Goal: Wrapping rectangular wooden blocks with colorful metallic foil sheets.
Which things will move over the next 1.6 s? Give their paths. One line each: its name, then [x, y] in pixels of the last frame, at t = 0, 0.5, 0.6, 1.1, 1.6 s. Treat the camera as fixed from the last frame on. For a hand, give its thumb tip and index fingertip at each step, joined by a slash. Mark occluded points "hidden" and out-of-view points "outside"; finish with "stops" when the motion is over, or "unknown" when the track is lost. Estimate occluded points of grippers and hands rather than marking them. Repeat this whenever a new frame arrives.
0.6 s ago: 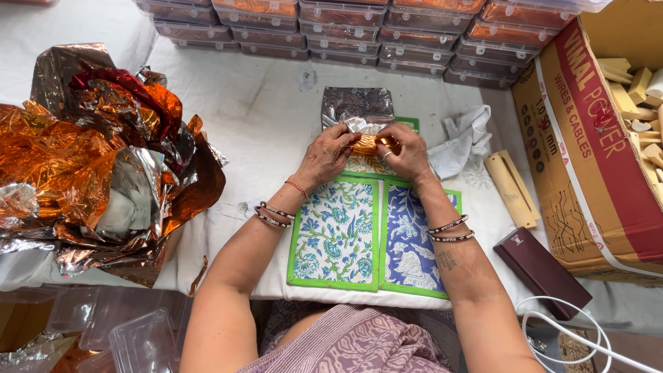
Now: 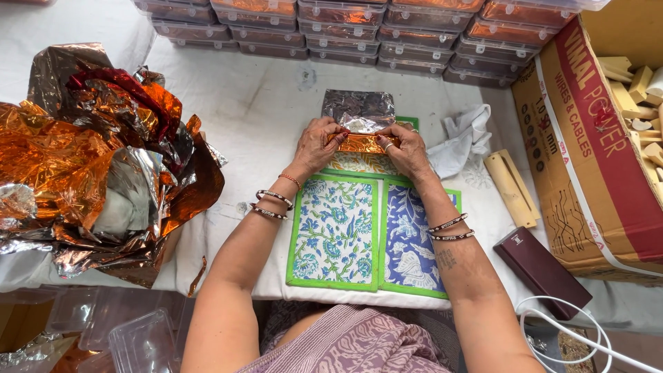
left hand: [346, 136]/[345, 134] [348, 142]/[332, 129] [345, 153]/[336, 133] [340, 139]/[333, 135] [346, 150]/[339, 137]

